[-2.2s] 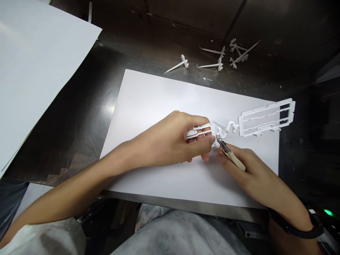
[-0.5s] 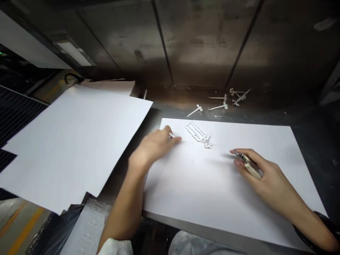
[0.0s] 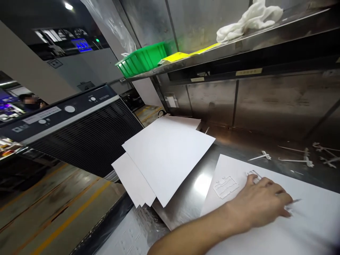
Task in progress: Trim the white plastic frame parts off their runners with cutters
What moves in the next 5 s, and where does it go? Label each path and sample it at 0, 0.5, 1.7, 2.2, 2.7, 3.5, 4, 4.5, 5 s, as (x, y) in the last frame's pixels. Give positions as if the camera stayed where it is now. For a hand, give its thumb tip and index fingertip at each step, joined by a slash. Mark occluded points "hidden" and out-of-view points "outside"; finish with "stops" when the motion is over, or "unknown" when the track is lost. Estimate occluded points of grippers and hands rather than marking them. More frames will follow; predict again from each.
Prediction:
white plastic frame part: (253, 176) (309, 229) outside outside (331, 212) (328, 205) outside outside outside
white S-shaped plastic runner: (290, 207) (294, 193) (315, 187) (316, 187) (307, 180) (288, 174) outside outside outside
left hand: (291, 213)/(288, 208) (274, 178)/(314, 202) (305, 184)/outside (305, 185)/outside (320, 195)/(323, 193) (300, 172)/(324, 203) outside outside outside

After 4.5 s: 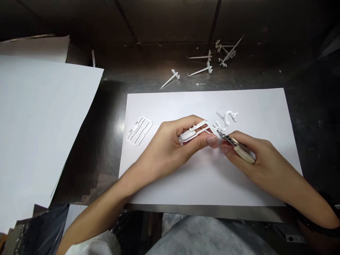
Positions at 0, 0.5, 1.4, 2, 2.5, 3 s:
cream-handled side cutters: (236, 147) (235, 148) (236, 151) (233, 150) (242, 134) (256, 109)
white plastic frame part: (198, 133) (198, 135) (200, 138) (199, 138) (142, 111) (135, 125)
white S-shaped plastic runner: (226, 119) (226, 122) (229, 125) (226, 126) (269, 95) (269, 95)
left hand: (219, 139)/(219, 142) (217, 136)/(216, 142) (219, 141)/(218, 152) (216, 139)/(214, 150) (164, 117)/(162, 115) (136, 132)/(128, 122)
right hand: (223, 149)/(229, 155) (223, 151)/(225, 156) (217, 157)/(241, 170) (218, 149)/(232, 166) (232, 136)/(246, 147) (262, 115)/(264, 111)

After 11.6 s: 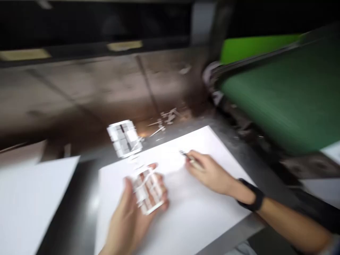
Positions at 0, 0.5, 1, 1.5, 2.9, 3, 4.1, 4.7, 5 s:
cream-handled side cutters: (192, 161) (184, 184) (188, 179) (189, 175) (200, 169) (199, 172) (192, 180) stops
white plastic frame part: (148, 190) (151, 191) (160, 186) (161, 182) (132, 209) (133, 206) (137, 222) stops
white plastic frame part: (124, 139) (126, 149) (133, 151) (132, 150) (111, 154) (113, 154) (128, 153) (131, 154) (135, 154)
white S-shaped plastic runner: (136, 161) (139, 168) (146, 165) (146, 162) (122, 178) (124, 177) (134, 185) (135, 188) (137, 190)
left hand: (138, 174)/(156, 169) (137, 176)/(160, 169) (140, 179)/(165, 169) (152, 186)/(163, 169) (106, 180)/(152, 175) (113, 178)/(153, 176) (125, 185)/(168, 197) (128, 185)/(168, 207) (129, 187)/(167, 209)
right hand: (182, 166)/(185, 169) (172, 189)/(175, 195) (176, 190)/(180, 194) (177, 187)/(179, 189) (184, 177)/(188, 183) (183, 181)/(186, 185) (178, 182)/(181, 191) stops

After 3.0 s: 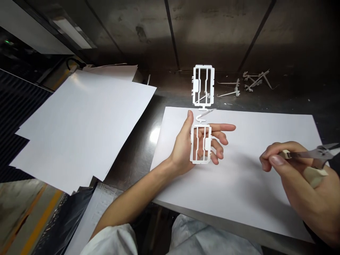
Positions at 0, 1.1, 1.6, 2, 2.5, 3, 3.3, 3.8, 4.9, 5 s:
cream-handled side cutters: (313, 160) (289, 162) (290, 163) (287, 163) (286, 158) (285, 158) (287, 158) (287, 157) (255, 160) (256, 160)
white plastic frame part: (201, 144) (208, 156) (211, 156) (211, 156) (223, 148) (224, 148) (221, 146) (212, 138) (227, 145) (226, 146)
white plastic frame part: (203, 86) (219, 92) (224, 94) (228, 95) (215, 93) (232, 92) (221, 89) (211, 98) (278, 107) (279, 111)
white S-shaped plastic runner: (202, 115) (211, 128) (213, 130) (215, 134) (217, 121) (225, 126) (219, 119) (210, 116) (243, 132) (243, 133)
left hand: (190, 111)/(234, 129) (202, 122)/(246, 158) (207, 124)/(247, 168) (211, 125)/(242, 168) (234, 136)/(221, 142) (234, 144)/(222, 147) (233, 143)/(219, 141) (227, 133)/(223, 123) (242, 150)/(236, 151) (242, 150)/(236, 156)
right hand: (269, 155)/(264, 160) (263, 152)/(255, 163) (264, 151)/(255, 164) (262, 151)/(253, 164) (261, 150)/(254, 160) (259, 150)/(254, 160) (261, 151)/(254, 158) (258, 153)/(255, 157) (243, 159)/(257, 170) (243, 160)/(257, 170)

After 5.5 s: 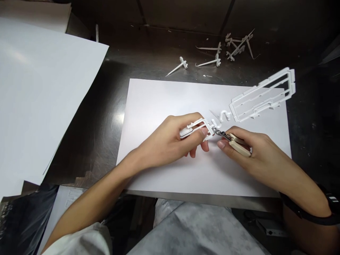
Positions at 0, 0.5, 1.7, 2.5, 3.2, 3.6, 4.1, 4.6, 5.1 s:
cream-handled side cutters: (233, 142) (233, 146) (234, 150) (261, 121) (259, 125) (240, 134) (237, 144) (239, 143) (237, 146)
white plastic frame part: (197, 130) (198, 133) (188, 137) (182, 135) (178, 134) hidden hidden hidden hidden
white plastic frame part: (262, 96) (276, 99) (228, 112) (233, 114) (221, 143) (205, 125) (204, 131) (204, 130) (203, 135)
white S-shaped plastic runner: (222, 118) (226, 122) (218, 122) (222, 127) (232, 110) (226, 100) (235, 116) (233, 117) (230, 121)
left hand: (213, 128)/(210, 142) (220, 134)/(212, 152) (205, 141)/(198, 154) (209, 128)/(218, 121) (229, 144)/(236, 132) (218, 123)/(218, 129) (223, 137)/(218, 145) (224, 138)/(217, 147) (222, 138)/(216, 148)
right hand: (219, 144)/(228, 151) (214, 153)/(229, 163) (218, 152)/(238, 166) (241, 123)/(238, 115) (234, 128)/(231, 129) (227, 136)/(234, 143) (220, 144)/(224, 149) (220, 145)/(223, 147) (218, 147)/(228, 161)

